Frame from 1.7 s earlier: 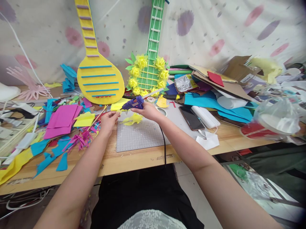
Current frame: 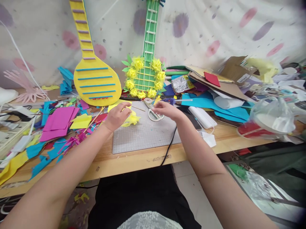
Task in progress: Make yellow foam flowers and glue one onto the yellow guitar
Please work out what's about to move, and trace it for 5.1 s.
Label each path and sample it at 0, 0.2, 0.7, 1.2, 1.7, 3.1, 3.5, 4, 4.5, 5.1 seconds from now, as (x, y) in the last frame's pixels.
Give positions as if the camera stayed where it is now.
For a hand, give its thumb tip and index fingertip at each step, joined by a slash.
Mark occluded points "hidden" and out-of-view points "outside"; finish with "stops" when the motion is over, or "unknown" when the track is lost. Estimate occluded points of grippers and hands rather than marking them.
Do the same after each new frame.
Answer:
yellow foam petal: (128, 107) (133, 109) (126, 105) (127, 111) (130, 115) (132, 116) (132, 117) hidden hidden hidden
left hand: (129, 112)/(130, 113) (132, 113)/(133, 114) (128, 107)/(126, 102) (131, 113)/(127, 109) (131, 114)/(126, 110) (132, 118)/(128, 112) (132, 119)/(130, 112) (122, 115)/(121, 112) (125, 122)/(122, 121) (122, 123)/(120, 121)
right hand: (151, 111)/(156, 110) (137, 112)/(136, 107) (133, 113)/(136, 108) (142, 111)/(142, 107) (144, 119)/(135, 113) (141, 119)/(133, 115) (141, 118)/(133, 115) (146, 114)/(139, 110) (156, 111)/(153, 108) (166, 107)/(171, 106)

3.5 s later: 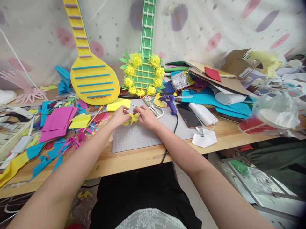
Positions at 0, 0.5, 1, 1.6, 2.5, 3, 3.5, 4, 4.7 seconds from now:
blue hot glue gun: (169, 100) (169, 100) (169, 100) (169, 100) (173, 97) (172, 95) (148, 97) (135, 102) (134, 102)
yellow foam petal: hidden (122, 120) (124, 119) (122, 119) (115, 114) (116, 110) (120, 110) stops
left hand: (131, 118)/(128, 111) (121, 113)/(120, 111) (124, 121)/(121, 120) (121, 122)/(119, 119) (115, 116)/(113, 116) (118, 110)/(117, 110) (120, 109)/(119, 110) (120, 111)/(119, 112) (122, 111)/(120, 112)
right hand: (140, 116)/(131, 114) (145, 112)/(138, 108) (155, 109)/(152, 106) (165, 105)/(171, 103) (167, 101)/(168, 102) (165, 99)/(167, 102) (144, 102)/(147, 106) (132, 109)/(138, 110) (131, 108)/(134, 108)

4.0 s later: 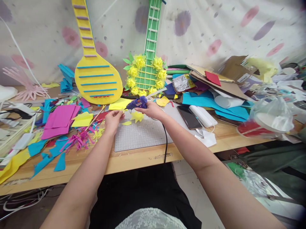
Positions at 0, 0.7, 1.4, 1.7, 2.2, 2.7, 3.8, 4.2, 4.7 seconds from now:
blue hot glue gun: (139, 102) (138, 102) (139, 102) (139, 102) (174, 97) (171, 102) stops
yellow foam petal: (124, 111) (125, 110) (125, 110) (125, 110) (122, 109) (126, 104) (132, 101) (139, 104) (128, 107)
left hand: (123, 111)/(122, 112) (125, 111)/(123, 112) (124, 110)/(123, 111) (124, 109)/(122, 110) (122, 107)/(120, 107) (129, 107)/(129, 106) (138, 105)/(136, 99) (142, 111)/(140, 102) (130, 104)/(128, 103)
right hand: (135, 109)/(140, 110) (134, 108)/(137, 108) (135, 109)/(137, 107) (136, 109)/(139, 107) (168, 100)/(169, 103) (170, 111)/(177, 107) (142, 109)/(145, 104) (141, 111)/(143, 104) (141, 111)/(144, 107)

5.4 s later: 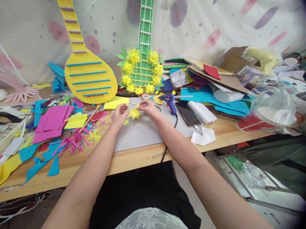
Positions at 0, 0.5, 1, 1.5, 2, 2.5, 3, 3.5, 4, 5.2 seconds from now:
yellow foam petal: (126, 123) (126, 123) (126, 123) (126, 123) (126, 123) (126, 123) (126, 123) (126, 123) (121, 122) (115, 106)
left hand: (130, 110)/(127, 105) (131, 115)/(129, 106) (131, 115)/(129, 106) (134, 113)/(129, 105) (134, 113)/(130, 105) (134, 113)/(129, 105) (129, 108)/(126, 104) (126, 120)/(122, 120) (123, 123)/(120, 119) (119, 106)/(117, 107)
right hand: (136, 109)/(140, 105) (135, 110)/(138, 106) (135, 111)/(138, 107) (136, 111)/(137, 107) (137, 109)/(140, 105) (135, 115)/(136, 106) (137, 111)/(139, 104) (150, 109)/(152, 109) (171, 113)/(177, 114) (166, 100)/(168, 101)

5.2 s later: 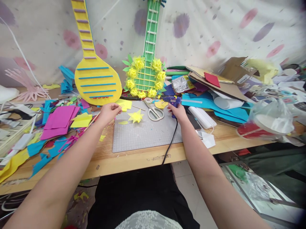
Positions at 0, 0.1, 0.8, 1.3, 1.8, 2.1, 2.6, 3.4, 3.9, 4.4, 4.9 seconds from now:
blue hot glue gun: (174, 101) (174, 100) (146, 104) (146, 104) (146, 102) (146, 103) (147, 104) (170, 102) stops
yellow foam petal: (122, 107) (124, 108) (128, 111) (129, 111) (130, 111) (130, 111) (129, 110) (122, 102) (130, 107) (135, 108) (136, 112)
left hand: (123, 108)/(121, 109) (125, 108)/(123, 110) (129, 112)/(127, 114) (129, 112)/(127, 114) (128, 113)/(127, 115) (129, 112)/(127, 114) (129, 110)/(127, 112) (127, 106)/(122, 103) (131, 110)/(130, 106) (136, 109)/(132, 110) (138, 114)/(134, 114)
right hand: (168, 104)/(170, 106) (168, 102)/(169, 104) (142, 109)/(149, 115) (143, 109)/(148, 113) (142, 108)/(146, 110) (142, 109)/(147, 111) (143, 110)/(147, 111) (165, 108)/(171, 106) (165, 117)/(173, 117) (141, 106)/(144, 105) (143, 109)/(144, 107)

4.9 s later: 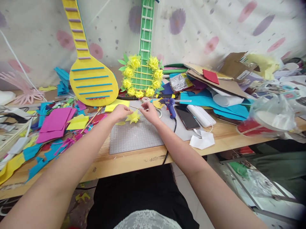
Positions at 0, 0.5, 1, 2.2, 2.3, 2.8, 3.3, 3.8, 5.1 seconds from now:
yellow foam flower: (133, 117) (133, 117) (133, 118) (134, 117) (134, 117) (134, 118) (131, 118) (131, 118) (131, 108)
left hand: (135, 114)/(131, 114) (135, 113)/(131, 114) (134, 113)/(131, 115) (134, 118)/(131, 111) (134, 118)/(132, 112) (136, 117)/(132, 113) (129, 108)/(127, 111) (131, 109)/(127, 112) (130, 112)/(129, 110)
right hand: (140, 109)/(142, 107) (137, 113)/(139, 108) (134, 116)/(137, 108) (137, 114)/(139, 108) (137, 113)/(139, 108) (145, 107)/(145, 105) (135, 117)/(137, 106) (134, 117)/(136, 106) (145, 105)/(146, 106)

